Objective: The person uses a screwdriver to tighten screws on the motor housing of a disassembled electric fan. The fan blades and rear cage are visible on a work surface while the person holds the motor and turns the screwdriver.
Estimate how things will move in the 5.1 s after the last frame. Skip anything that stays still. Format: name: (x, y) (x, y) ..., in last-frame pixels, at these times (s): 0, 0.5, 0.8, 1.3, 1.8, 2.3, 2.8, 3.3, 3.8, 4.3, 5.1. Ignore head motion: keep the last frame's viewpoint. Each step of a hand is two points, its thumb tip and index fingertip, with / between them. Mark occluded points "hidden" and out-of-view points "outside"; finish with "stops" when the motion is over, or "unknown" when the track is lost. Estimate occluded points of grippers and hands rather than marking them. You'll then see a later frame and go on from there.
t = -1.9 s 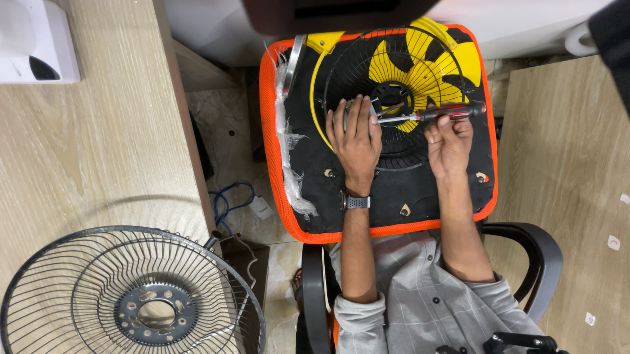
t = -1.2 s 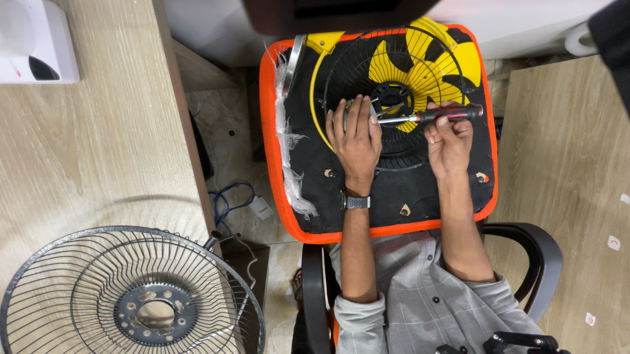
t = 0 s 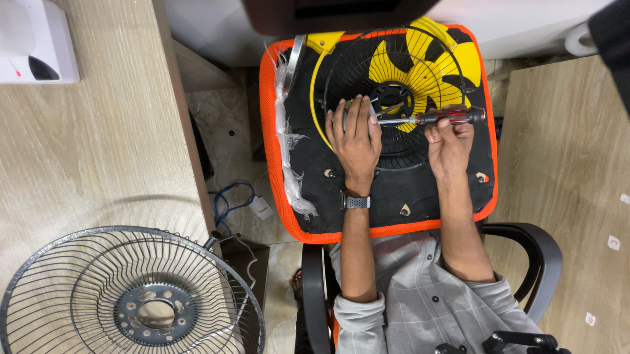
red and black screwdriver: (434, 118) (431, 118) (432, 120) (429, 110) (432, 114) (441, 112) (437, 115) (441, 115) (445, 110) (440, 109) (434, 108)
silver fan motor: (359, 114) (359, 114) (359, 114) (359, 114) (362, 115) (367, 119) (365, 120) (362, 117) (368, 103) (359, 104) (357, 101)
left hand: (372, 115)/(366, 98) (371, 115)/(365, 98) (371, 116)/(365, 98) (371, 115)/(365, 98) (369, 117)/(362, 98) (365, 120)/(365, 105) (348, 119)/(348, 101) (371, 144)/(356, 92) (388, 109)/(344, 83) (376, 103)/(341, 118) (380, 109)/(362, 80)
right hand: (444, 115)/(445, 106) (443, 119)/(444, 107) (442, 117)/(445, 104) (441, 122)/(444, 104) (449, 115)/(450, 102) (475, 111)/(462, 104) (467, 111)/(457, 102) (475, 109)/(462, 101) (482, 109)/(468, 99) (477, 109)/(464, 100) (456, 117)/(455, 102)

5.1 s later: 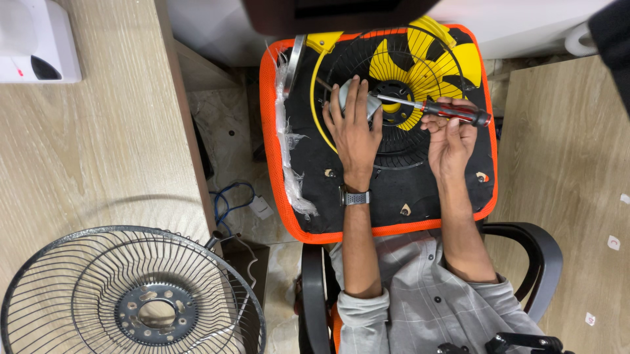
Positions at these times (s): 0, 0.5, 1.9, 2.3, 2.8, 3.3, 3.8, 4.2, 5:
right hand: (457, 117)/(455, 101) (454, 119)/(454, 103) (442, 120)/(451, 105) (440, 121)/(451, 106) (440, 121)/(450, 106) (439, 122)/(450, 105) (445, 130)/(453, 118) (434, 125)/(454, 110) (439, 123)/(456, 110)

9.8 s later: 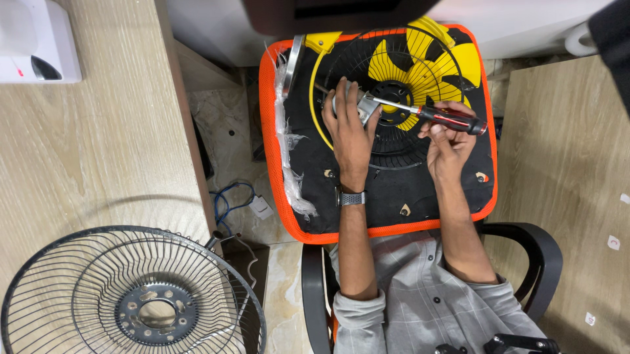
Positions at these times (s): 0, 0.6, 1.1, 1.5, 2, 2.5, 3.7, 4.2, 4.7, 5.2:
red and black screwdriver: (431, 114) (432, 115) (431, 118) (429, 121) (427, 121) (427, 120) (423, 126) (421, 127) stops
right hand: (434, 125)/(450, 106) (434, 126)/(451, 108) (432, 130)/(450, 113) (432, 125)/(447, 118) (429, 124)/(445, 118) (427, 127)/(445, 118) (432, 143)/(455, 132) (425, 149)/(451, 132) (428, 147)/(449, 141) (425, 148)/(446, 137)

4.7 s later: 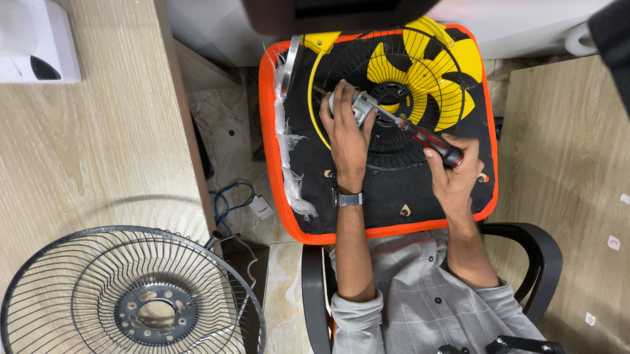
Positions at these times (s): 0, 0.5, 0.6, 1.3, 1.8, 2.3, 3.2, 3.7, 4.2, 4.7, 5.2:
red and black screwdriver: (417, 132) (415, 129) (415, 130) (420, 127) (415, 129) (421, 126) (415, 130) (415, 128) (419, 127) (419, 124) (443, 120)
left hand: (375, 110)/(351, 86) (375, 110)/(349, 85) (375, 110)/(349, 85) (377, 110)/(350, 86) (376, 110)/(350, 85) (377, 111)/(351, 86) (374, 110)/(349, 85) (374, 108)/(347, 83) (375, 110)/(350, 85) (376, 109)/(349, 84) (362, 108)/(348, 85)
right hand: (426, 148)/(447, 142) (424, 149)/(444, 138) (422, 151)/(443, 140) (433, 142)/(451, 136) (427, 148)/(446, 139) (435, 140)/(453, 137) (426, 148)/(444, 140) (426, 151)/(449, 136) (435, 143)/(451, 137) (443, 137)/(449, 132) (475, 134)/(479, 131)

